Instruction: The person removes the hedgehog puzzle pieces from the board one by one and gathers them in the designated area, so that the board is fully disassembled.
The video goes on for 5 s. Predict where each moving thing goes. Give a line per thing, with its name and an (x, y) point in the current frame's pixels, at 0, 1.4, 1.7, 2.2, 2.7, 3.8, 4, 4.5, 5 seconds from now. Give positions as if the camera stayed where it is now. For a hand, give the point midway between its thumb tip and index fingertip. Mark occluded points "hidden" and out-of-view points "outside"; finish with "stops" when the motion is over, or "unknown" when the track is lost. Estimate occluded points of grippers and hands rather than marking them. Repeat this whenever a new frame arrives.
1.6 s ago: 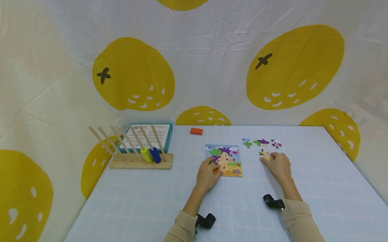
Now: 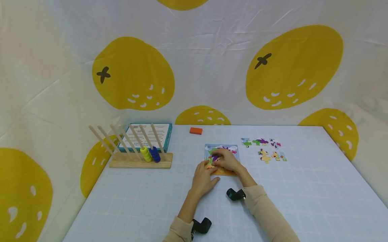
puzzle piece with purple spikes and red flower: (213, 159) (216, 152) (236, 149) (249, 153) stops
right hand: (211, 160) (220, 149) (238, 147) (250, 150) (249, 153) (246, 154) (239, 157) (231, 169) (233, 168)

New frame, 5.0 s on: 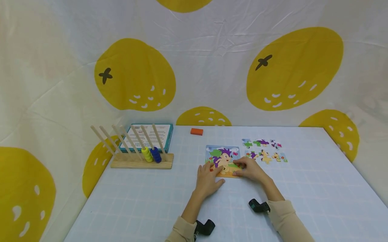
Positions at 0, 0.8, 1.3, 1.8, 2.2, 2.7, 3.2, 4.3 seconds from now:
corner puzzle piece with grass and rock: (236, 170) (235, 170) (236, 169) (261, 165) (287, 169) stops
right hand: (233, 169) (233, 170) (235, 167) (262, 161) (289, 166) (290, 171) (288, 174) (287, 172)

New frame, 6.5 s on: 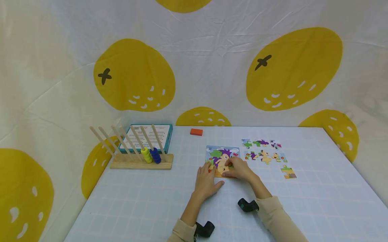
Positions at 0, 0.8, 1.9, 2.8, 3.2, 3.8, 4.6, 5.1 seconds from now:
puzzle piece with hedgehog belly: (223, 171) (224, 171) (224, 170) (225, 172) (244, 169) (270, 172) stops
right hand: (224, 172) (222, 172) (223, 173) (225, 174) (245, 170) (272, 174) stops

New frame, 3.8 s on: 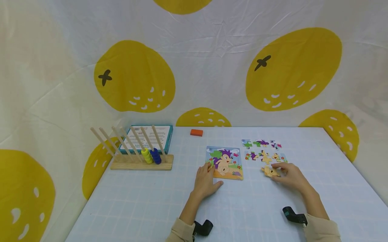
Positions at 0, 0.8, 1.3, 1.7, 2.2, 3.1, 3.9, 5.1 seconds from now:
right hand: (273, 174) (274, 176) (274, 173) (275, 172) (274, 173) (246, 162) (212, 169) (212, 170)

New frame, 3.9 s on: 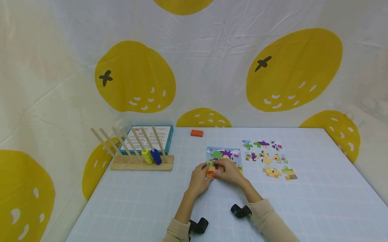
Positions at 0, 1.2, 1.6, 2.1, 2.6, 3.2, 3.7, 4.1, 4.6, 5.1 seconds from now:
corner puzzle piece with red apples: (211, 170) (211, 170) (211, 170) (211, 171) (211, 170) (222, 168) (222, 165) (245, 166) (253, 170) (252, 171)
right hand: (213, 170) (212, 170) (212, 171) (213, 171) (214, 171) (224, 169) (225, 166) (247, 167) (256, 171) (255, 170)

